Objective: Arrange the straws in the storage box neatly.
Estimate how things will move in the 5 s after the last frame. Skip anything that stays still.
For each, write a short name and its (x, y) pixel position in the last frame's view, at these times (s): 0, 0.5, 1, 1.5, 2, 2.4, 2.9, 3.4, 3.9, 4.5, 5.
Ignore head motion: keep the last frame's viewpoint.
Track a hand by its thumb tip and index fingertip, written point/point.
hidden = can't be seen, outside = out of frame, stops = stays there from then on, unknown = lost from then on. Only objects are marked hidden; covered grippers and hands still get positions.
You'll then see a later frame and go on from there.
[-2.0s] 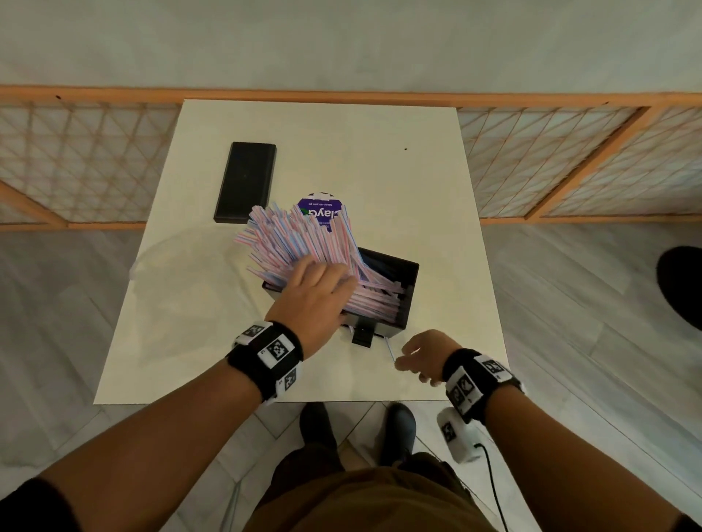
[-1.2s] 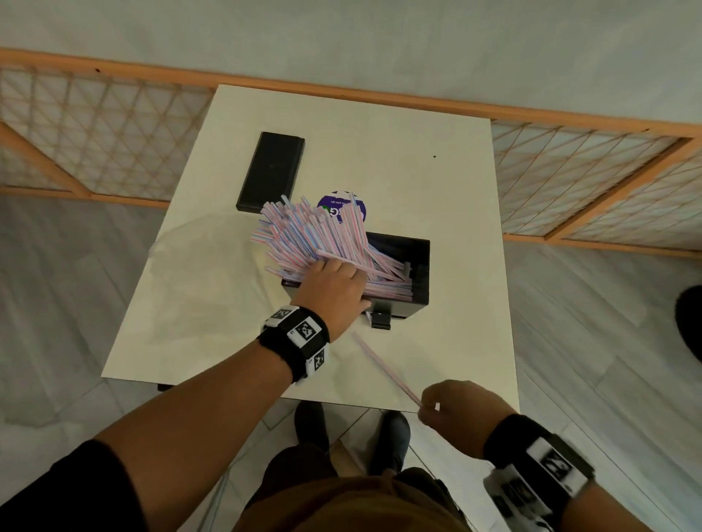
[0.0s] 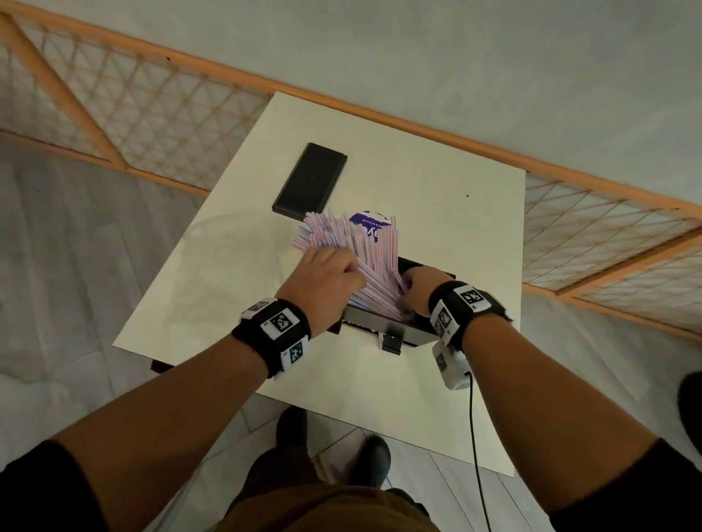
left hand: (341, 294)/(357, 288) (344, 299)/(367, 285) (343, 305)/(368, 293) (344, 303)/(366, 292) (337, 302)/(328, 290) (284, 233)/(273, 225) (363, 272)/(294, 234) (397, 306)/(311, 234) (382, 292)/(299, 233) (400, 350)/(394, 309) (341, 305)/(364, 290)
right hand: (401, 301)/(407, 289) (383, 299)/(388, 284) (388, 284)/(390, 283) (402, 257)/(401, 248) (378, 287)/(373, 280) (356, 282)/(350, 270) (378, 296)/(387, 288) (379, 283)/(384, 286) (373, 270)/(373, 273) (379, 270)/(386, 279) (384, 246)/(388, 247)

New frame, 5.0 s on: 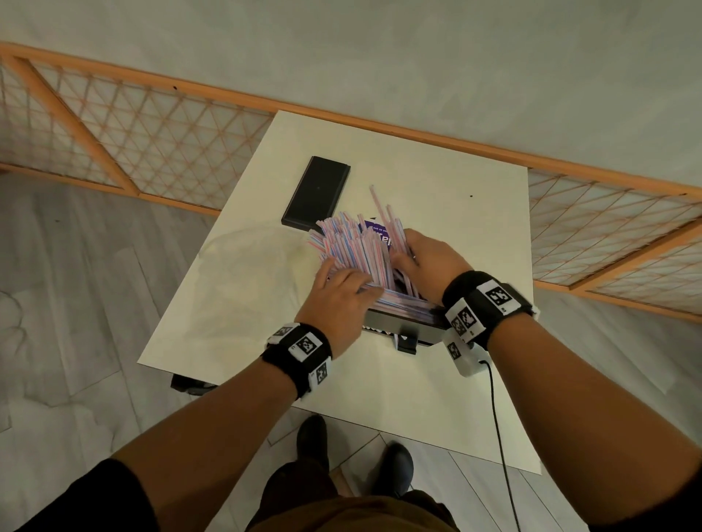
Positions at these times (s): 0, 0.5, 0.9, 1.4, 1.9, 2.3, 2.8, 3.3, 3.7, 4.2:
left hand: (356, 310)/(376, 293) (363, 310)/(346, 292) (394, 334)/(374, 261) (377, 300)/(382, 289) (380, 301)/(375, 282) (379, 301)/(376, 261) (376, 303)/(378, 265) (378, 302)/(379, 261) (374, 296)/(372, 260) (376, 310)/(369, 273)
right hand: (393, 250)/(397, 250) (386, 292)/(382, 288) (387, 298)/(396, 294) (412, 323)/(399, 294) (389, 329)/(398, 308) (389, 319)/(399, 303) (388, 332)/(400, 316) (375, 333)/(394, 309) (386, 328)/(387, 315) (393, 322)/(396, 301)

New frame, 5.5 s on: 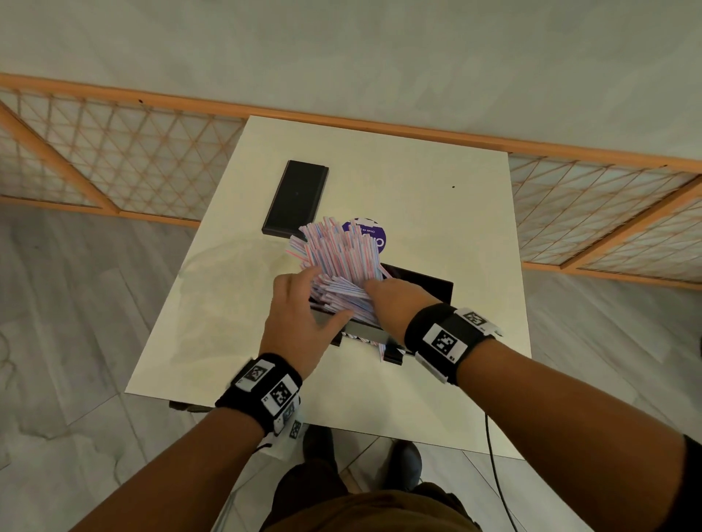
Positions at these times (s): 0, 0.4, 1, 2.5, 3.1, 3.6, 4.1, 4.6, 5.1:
left hand: (348, 315)/(320, 272) (346, 316)/(344, 292) (357, 315)/(365, 293) (353, 303)/(362, 290) (354, 306)/(366, 292) (354, 306)/(366, 289) (350, 307)/(364, 291) (355, 310)/(352, 289) (344, 310)/(317, 297)
right hand: (373, 302)/(366, 290) (368, 305)/(373, 291) (380, 300)/(380, 302) (370, 284)/(379, 290) (367, 291)/(359, 277) (365, 294)/(357, 265) (379, 263)/(372, 250) (379, 264)/(383, 266) (359, 287)/(362, 281)

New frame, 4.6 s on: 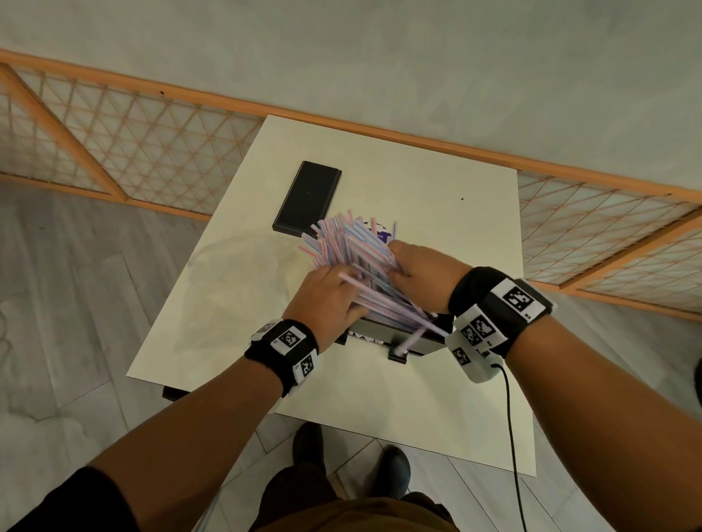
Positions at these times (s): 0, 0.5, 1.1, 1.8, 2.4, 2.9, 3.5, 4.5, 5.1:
black storage box: (389, 318) (389, 318) (389, 318) (389, 318) (389, 318) (389, 318) (397, 317) (394, 313) (389, 302)
left hand: (363, 310)/(361, 289) (353, 308)/(327, 294) (428, 345)/(421, 342) (374, 288)/(342, 288) (349, 287)/(320, 275) (351, 294)/(321, 284) (373, 299)/(329, 258) (376, 310)/(362, 262) (370, 302)/(370, 272)
right hand: (391, 266)/(394, 269) (369, 287)/(371, 282) (374, 297)/(379, 287) (411, 309)/(413, 299) (394, 284)/(399, 291) (379, 295)/(376, 293) (384, 318)/(397, 289) (381, 309)/(383, 288) (393, 297)/(401, 305)

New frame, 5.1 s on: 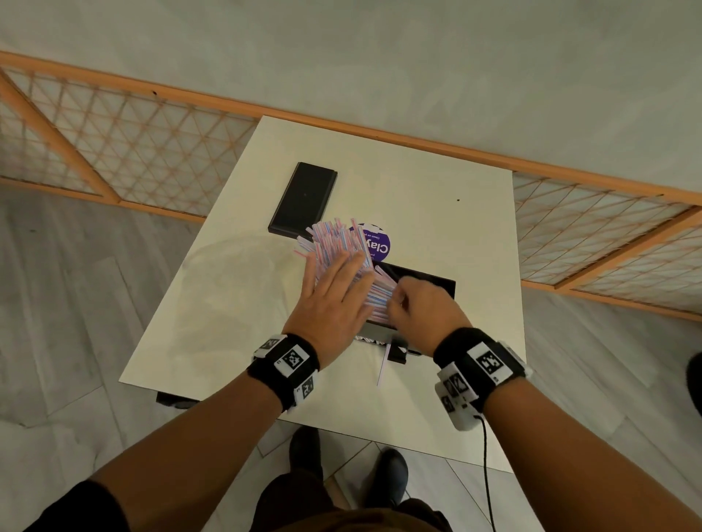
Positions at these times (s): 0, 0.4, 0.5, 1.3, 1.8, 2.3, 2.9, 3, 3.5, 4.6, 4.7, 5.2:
left hand: (368, 305)/(367, 274) (371, 323)/(365, 280) (368, 325)/(362, 284) (372, 323)/(363, 288) (372, 322)/(365, 295) (369, 324)/(363, 297) (366, 324)/(361, 299) (366, 325)/(360, 299) (367, 323)/(359, 292) (339, 317)/(309, 289) (338, 314)/(303, 278) (362, 302)/(348, 266)
right hand: (391, 299)/(399, 307) (360, 264)/(354, 259) (363, 265)/(364, 263) (387, 277)/(398, 284) (362, 285)/(364, 277) (361, 287)/(363, 289) (359, 287)/(353, 273) (357, 289)/(350, 274) (367, 268)/(369, 271) (359, 287)/(362, 277) (358, 288)/(361, 276) (378, 296)/(382, 275)

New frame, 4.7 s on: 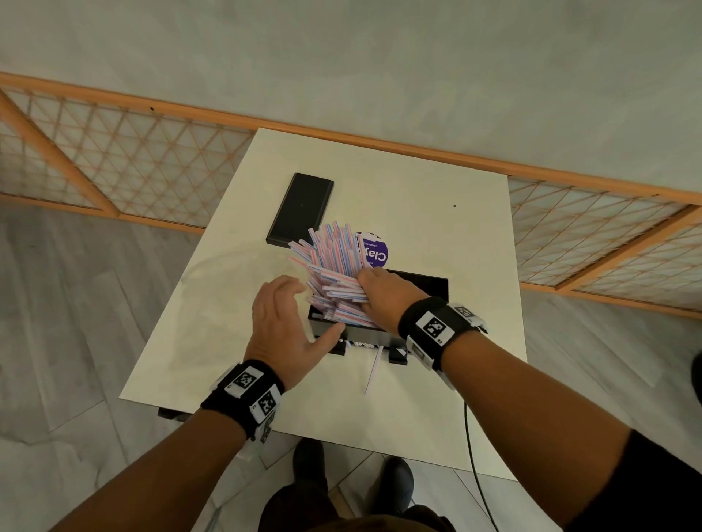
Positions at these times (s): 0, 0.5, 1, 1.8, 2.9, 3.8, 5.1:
left hand: (337, 326)/(301, 291) (360, 313)/(345, 277) (381, 334)/(379, 278) (370, 337)/(365, 303) (350, 314)/(312, 268) (374, 335)/(358, 278) (364, 313)/(348, 299)
right hand: (356, 299)/(359, 287) (377, 307)/(380, 285) (382, 263)/(376, 261) (369, 263)/(370, 259) (374, 275)/(368, 276) (384, 283)/(381, 288) (343, 279)/(350, 283)

